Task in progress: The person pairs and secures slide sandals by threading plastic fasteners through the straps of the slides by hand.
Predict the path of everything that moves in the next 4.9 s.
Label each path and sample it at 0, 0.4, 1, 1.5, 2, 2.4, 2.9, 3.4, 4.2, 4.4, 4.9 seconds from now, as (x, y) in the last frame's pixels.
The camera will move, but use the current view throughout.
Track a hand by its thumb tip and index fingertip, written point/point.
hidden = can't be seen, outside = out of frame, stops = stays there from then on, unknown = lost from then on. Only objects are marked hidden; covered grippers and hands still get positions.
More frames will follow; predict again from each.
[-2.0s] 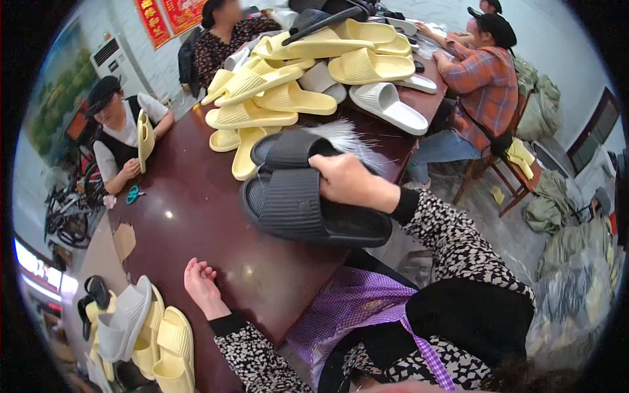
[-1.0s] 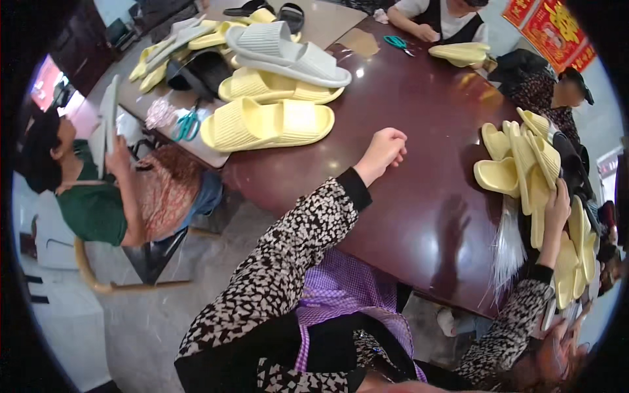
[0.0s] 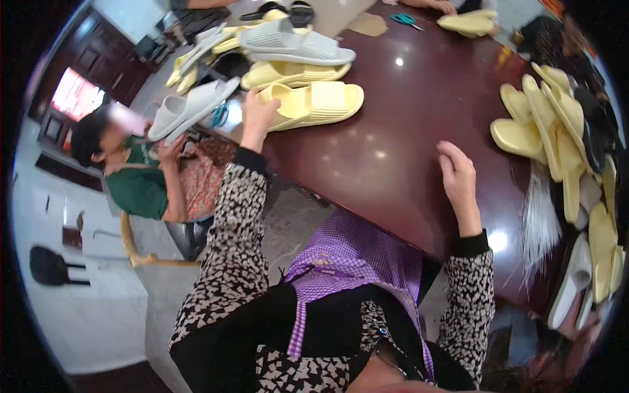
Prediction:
yellow slide sandal: (322, 101) (419, 125) (472, 146) (457, 166) (460, 177) (465, 148) stops
yellow slide sandal: (283, 111) (372, 122) (386, 135) (426, 166) (423, 175) (464, 129) stops
thin clear plastic fastener: hidden hidden hidden hidden hidden hidden (503, 154) (491, 151) (487, 102) (477, 89) (466, 83)
left hand: (278, 100)/(259, 88) (359, 113)/(338, 90) (350, 121)/(343, 92) (416, 134)/(435, 108) (436, 145)/(444, 135) (429, 115)/(443, 107) (430, 115)/(444, 108) (468, 155)/(488, 145) (470, 123)/(469, 124) (464, 105)/(465, 104) (457, 104)/(458, 102)
right hand: (443, 155)/(441, 145) (454, 147)/(447, 136) (514, 150)/(503, 141) (503, 119)/(492, 121) (486, 147)/(487, 144) (520, 148)/(524, 144) (515, 164)/(512, 158) (506, 166)/(503, 161) (506, 176)/(509, 172) (502, 177)/(506, 172) (512, 174)/(516, 163)

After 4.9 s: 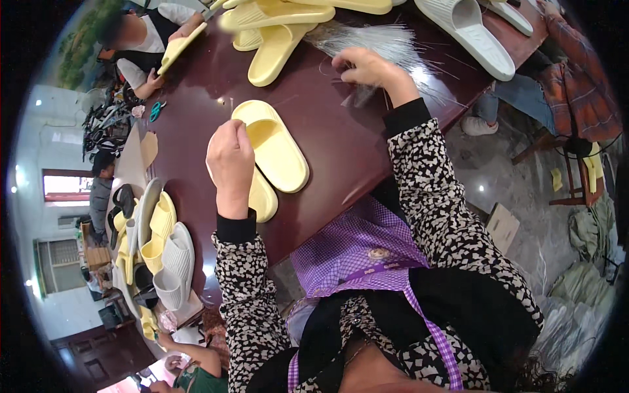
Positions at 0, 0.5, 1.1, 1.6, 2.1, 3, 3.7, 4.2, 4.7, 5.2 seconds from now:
thin clear plastic fastener: (224, 111) (230, 124) (231, 113) (227, 108) hidden hidden hidden hidden hidden hidden
thin clear plastic fastener: hidden hidden hidden hidden hidden hidden hidden (373, 82) (404, 99) (401, 161)
left hand: (240, 126)/(239, 124) (256, 138)/(256, 134) (253, 135)/(253, 132) (253, 126)/(252, 124) (266, 115)/(262, 93) (318, 149)/(321, 128) (289, 176)/(287, 160) (280, 189)/(276, 174) unknown
right hand: (345, 74)/(337, 65) (387, 31)/(384, 25) (380, 95)/(375, 74) (393, 54)/(392, 53) (405, 38)/(401, 34) (417, 59)/(413, 47) (375, 117)/(375, 102) (371, 85)/(370, 78) (419, 106)/(410, 95) (435, 185)/(424, 176)

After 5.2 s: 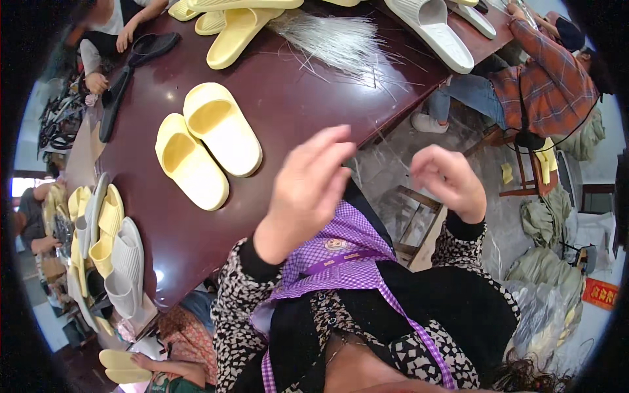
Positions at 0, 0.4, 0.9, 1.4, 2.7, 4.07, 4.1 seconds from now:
thin clear plastic fastener: (391, 152) (397, 169) (393, 191) (289, 206) (220, 111) (162, 127) (161, 128)
left hand: (339, 172)/(345, 148) (370, 178)/(374, 158) (353, 200)/(365, 195) (243, 235)/(240, 231) (222, 147)/(219, 159) (215, 155)/(213, 150) (215, 154)/(213, 149)
right hand: (424, 178)/(415, 169) (424, 209)/(420, 210) (444, 176)/(447, 170) (304, 120)/(293, 124) (233, 70)/(233, 65) (173, 122)/(174, 116) (173, 124)/(175, 118)

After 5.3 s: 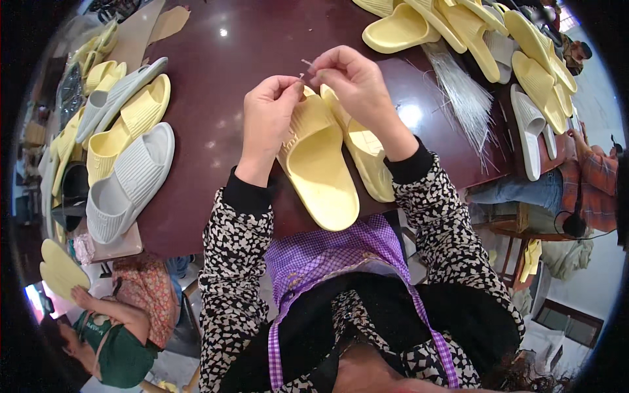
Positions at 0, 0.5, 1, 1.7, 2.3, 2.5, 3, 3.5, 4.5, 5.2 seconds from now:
yellow slide sandal: (365, 152) (371, 157) (372, 158) (376, 159) (377, 161) (378, 162) (392, 159) (376, 103) (535, 29) hidden
yellow slide sandal: (316, 160) (323, 160) (324, 161) (326, 162) (325, 161) (326, 162) (341, 160) (326, 143) hidden hidden
light gray slide sandal: (141, 171) (141, 171) (141, 171) (141, 171) (141, 171) (141, 171) (141, 171) (141, 171) (141, 171) (146, 157)
thin clear plastic fastener: (307, 69) (311, 86) (313, 86) (316, 90) (317, 93) (317, 95) (321, 76) (292, 59) hidden hidden
left hand: (299, 85)/(303, 82) (300, 86)/(307, 85) (302, 88)/(308, 86) (303, 91)/(310, 90) (303, 97)/(308, 92) (306, 99)/(312, 95) (288, 81)/(292, 80) (265, 64)/(270, 65) (270, 68)/(274, 63) (115, 186)/(99, 187)
right hand: (319, 73)/(316, 69) (326, 92)/(324, 89) (327, 92)/(324, 90) (329, 90)/(326, 92) (329, 92)/(327, 96) (328, 92)/(325, 97) (354, 81)/(356, 80) (329, 121)/(345, 115) unknown

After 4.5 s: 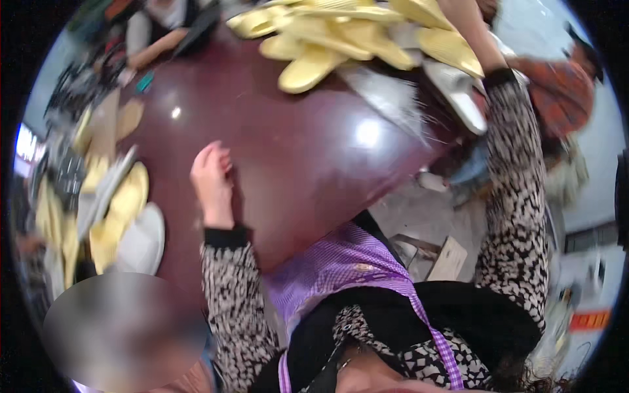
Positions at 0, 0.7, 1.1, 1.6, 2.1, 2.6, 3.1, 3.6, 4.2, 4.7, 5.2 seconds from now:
light gray slide sandal: (142, 244) (138, 245) (146, 234) (245, 146) (296, 112) (293, 145) (300, 146) stops
light gray slide sandal: hidden (119, 288) (127, 273) (194, 176) (200, 182) (259, 167) (251, 155) (263, 150) (253, 144) stops
left hand: (216, 147)/(219, 141) (118, 271)/(105, 273) (122, 270)/(104, 277) (185, 185)/(154, 179) (161, 199)/(134, 186) (223, 151)/(214, 123) (247, 156)/(245, 140) (253, 157)/(251, 141) (300, 145)/(303, 129) (277, 144)/(280, 129) (271, 152)/(270, 140)
right hand: outside (283, 142)/(275, 139) (281, 150)/(275, 150) (275, 139)/(266, 143) (333, 79)/(323, 84) (289, 80)/(290, 79) (329, 114)/(328, 112) (347, 104)/(346, 104) (322, 123)/(321, 124) (398, 112)/(400, 106) (410, 141)/(408, 130)

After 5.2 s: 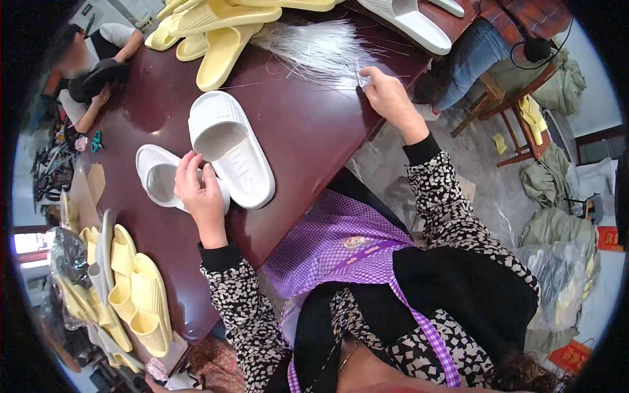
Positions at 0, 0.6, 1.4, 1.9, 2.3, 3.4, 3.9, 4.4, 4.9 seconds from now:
light gray slide sandal: (231, 149) (231, 149) (231, 149) (231, 149) (231, 149) (221, 172) (215, 184) (226, 184) (231, 177)
light gray slide sandal: (177, 180) (176, 180) (176, 188) (176, 196) stops
thin clear plastic fastener: (358, 75) (459, 121) (401, 95) (293, 174) (269, 181) (211, 187) (211, 176) (207, 155) (205, 119)
left hand: (207, 167)/(200, 155) (205, 169)/(198, 157) (223, 197)/(213, 189) (264, 194)/(257, 177) (227, 216)/(223, 215) (215, 206)/(218, 214) (222, 191)/(221, 199) (212, 181)/(209, 187) (209, 186)/(206, 184)
right hand: (369, 86)/(363, 73) (466, 133)/(465, 131) (440, 112)/(441, 104) (326, 168)/(321, 162) (298, 122)/(294, 116) (236, 133)/(214, 118) (231, 152)/(209, 135) (213, 116)/(213, 114) (214, 104)/(212, 101)

